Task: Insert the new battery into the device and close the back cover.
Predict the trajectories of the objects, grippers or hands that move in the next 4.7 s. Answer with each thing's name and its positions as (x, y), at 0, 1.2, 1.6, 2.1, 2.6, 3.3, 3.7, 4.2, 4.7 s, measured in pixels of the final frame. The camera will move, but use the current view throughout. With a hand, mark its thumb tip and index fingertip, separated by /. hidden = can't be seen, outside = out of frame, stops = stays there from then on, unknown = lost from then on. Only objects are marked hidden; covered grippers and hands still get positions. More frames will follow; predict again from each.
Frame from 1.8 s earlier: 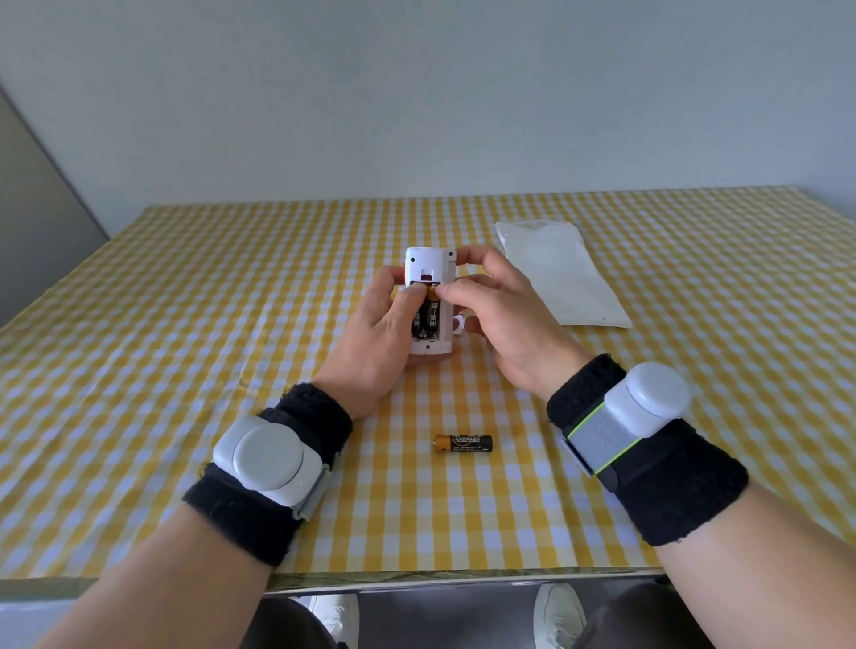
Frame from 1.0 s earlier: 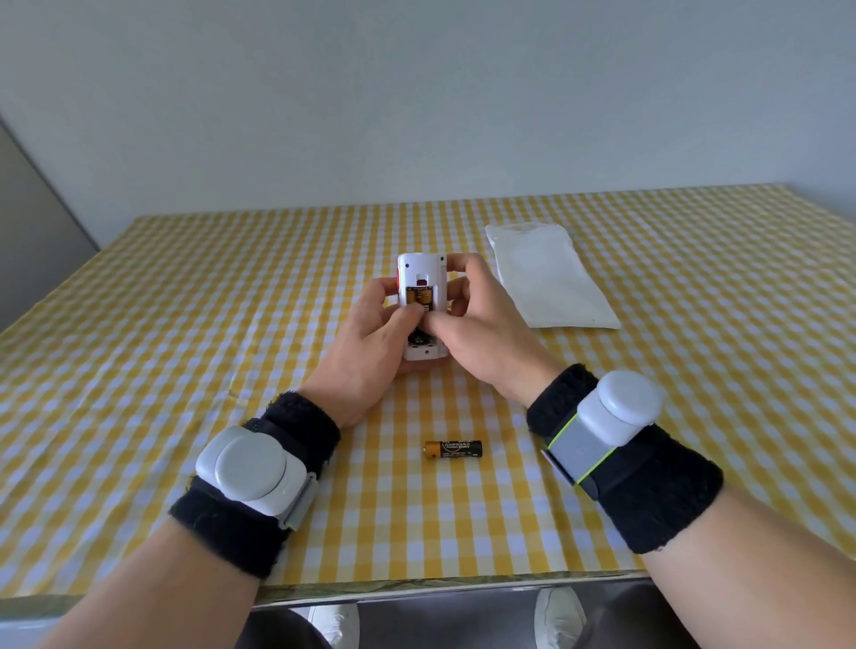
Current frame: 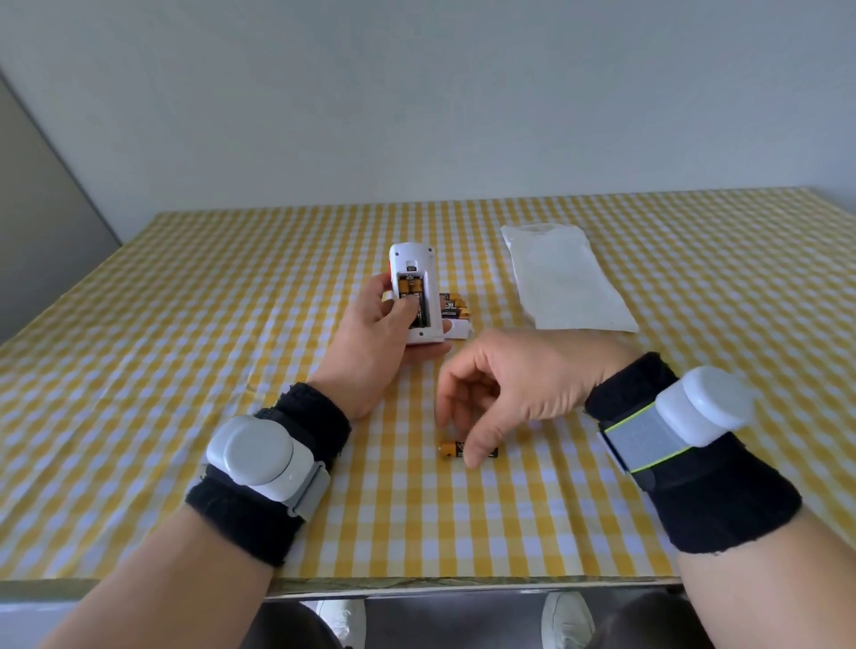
single black and orange battery: (468, 450) (433, 293) (426, 292) (428, 296) (426, 291) (422, 294) (433, 300) (422, 300) (421, 298)
left hand: (410, 295)/(419, 281) (405, 301)/(426, 278) (412, 293)/(425, 275) (419, 291)/(424, 274) (422, 292)/(438, 282) (411, 288)/(419, 269) (425, 303)/(423, 272) (416, 292)/(421, 274) (409, 288)/(437, 281)
right hand: (464, 460)/(446, 425) (454, 307)/(452, 294) (438, 313)/(436, 308) (439, 319)/(441, 317) (435, 307)/(435, 307) (437, 312)/(433, 308) (429, 320)/(440, 306) (423, 327)/(425, 298) (430, 320)/(428, 292)

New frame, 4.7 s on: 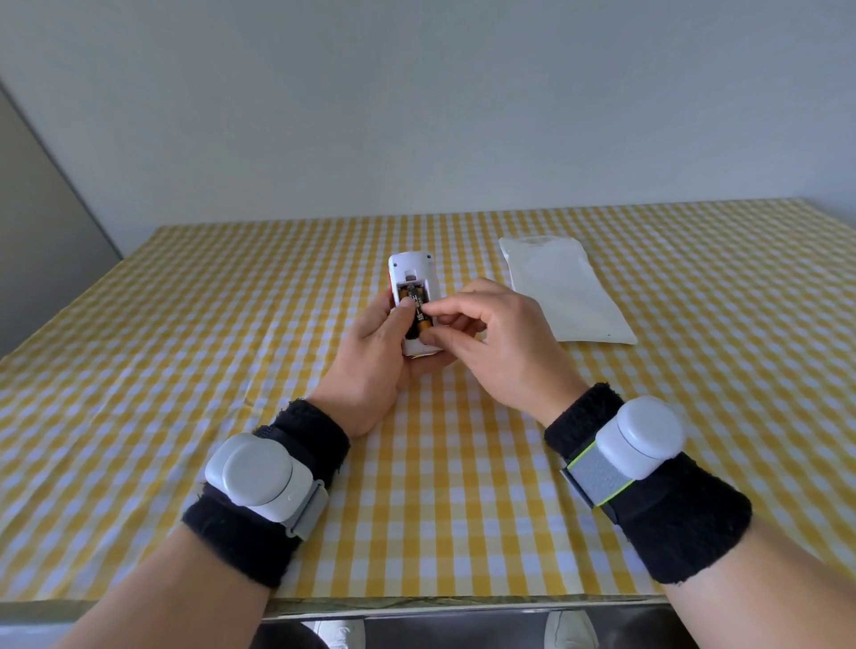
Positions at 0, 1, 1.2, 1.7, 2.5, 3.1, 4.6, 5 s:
red and white flashlight: (416, 304) (385, 289) (387, 291) (392, 295) (430, 310) (437, 312) (425, 314) (427, 316)
single black and orange battery: (420, 312) (386, 297) (388, 300) (393, 302) hidden hidden hidden hidden
white battery cover: (448, 342) (448, 342) (448, 342) (444, 355) (443, 314) (441, 320) hidden hidden
left hand: (407, 302)/(436, 295) (380, 288)/(395, 277) (380, 289)/(392, 276) (373, 276)/(398, 279) (410, 291)/(433, 300) (417, 298)/(441, 292) (447, 337)/(394, 253) (445, 339)/(394, 254)
right hand: (429, 334)/(426, 306) (490, 277)/(480, 269) (463, 320)/(465, 317) (453, 371)/(466, 362) (462, 309)/(458, 286) (458, 309)/(454, 291) (443, 336)/(451, 282) (448, 333)/(456, 282)

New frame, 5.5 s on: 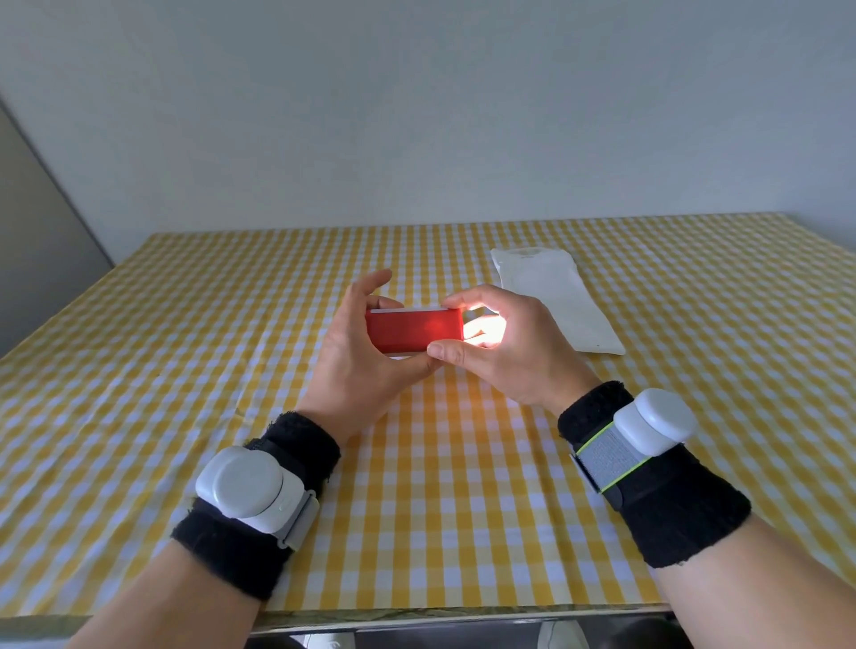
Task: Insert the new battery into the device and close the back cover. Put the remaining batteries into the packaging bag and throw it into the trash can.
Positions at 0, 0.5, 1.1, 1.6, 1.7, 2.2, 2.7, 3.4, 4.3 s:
red and white flashlight: (415, 331) (416, 330) (417, 331) (420, 333) (420, 335) (392, 313) (339, 328) (322, 326) (322, 326)
white plastic packaging bag: (556, 297) (556, 297) (556, 297) (556, 297) (556, 297) (556, 297) (556, 297) (548, 290) (456, 278)
left hand: (443, 353)/(388, 270) (443, 350)/(392, 278) (444, 352)/(394, 280) (451, 350)/(398, 287) (452, 351)/(401, 290) (418, 330)/(389, 288) (358, 333)/(350, 304) (409, 317)/(406, 321) (370, 273)/(385, 282)
right hand: (431, 346)/(442, 303) (431, 350)/(446, 307) (430, 349)/(447, 309) (433, 346)/(448, 309) (432, 347)/(447, 311) (441, 316)/(456, 272) (458, 304)/(466, 286) (539, 322)/(534, 315) (585, 348)/(548, 312)

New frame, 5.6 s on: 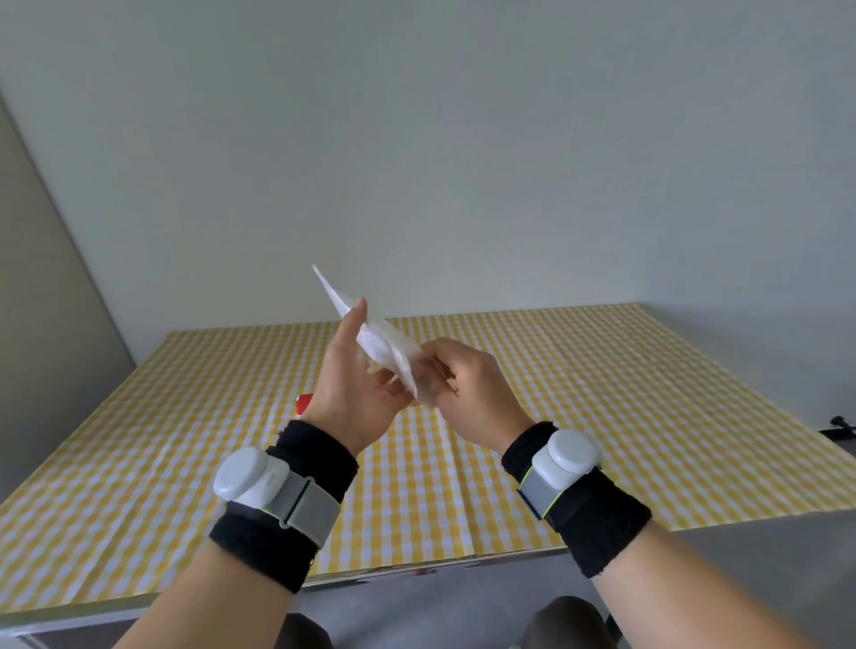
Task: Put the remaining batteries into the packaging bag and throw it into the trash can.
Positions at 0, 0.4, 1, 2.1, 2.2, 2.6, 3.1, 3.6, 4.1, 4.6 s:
bunch of black and orange batteries: (395, 399) (395, 399) (387, 397) (371, 317) (369, 310) hidden hidden hidden hidden hidden
white plastic packaging bag: (377, 340) (327, 350) (296, 354) (308, 353) (304, 350) (313, 340) (458, 338) (806, 456) outside outside
left hand: (373, 307)/(400, 348) (322, 347)/(340, 337) (295, 354)/(314, 350) (374, 358)/(345, 341) (371, 351)/(340, 335) (358, 330)/(357, 338) (449, 326)/(455, 370) (770, 461)/(739, 419) outside outside
right hand: (419, 362)/(416, 366) (427, 354)/(420, 353) (396, 406)/(388, 389) (380, 331)/(348, 330) (379, 329)/(348, 326) (326, 345)/(331, 269) (492, 311)/(492, 315) outside outside outside

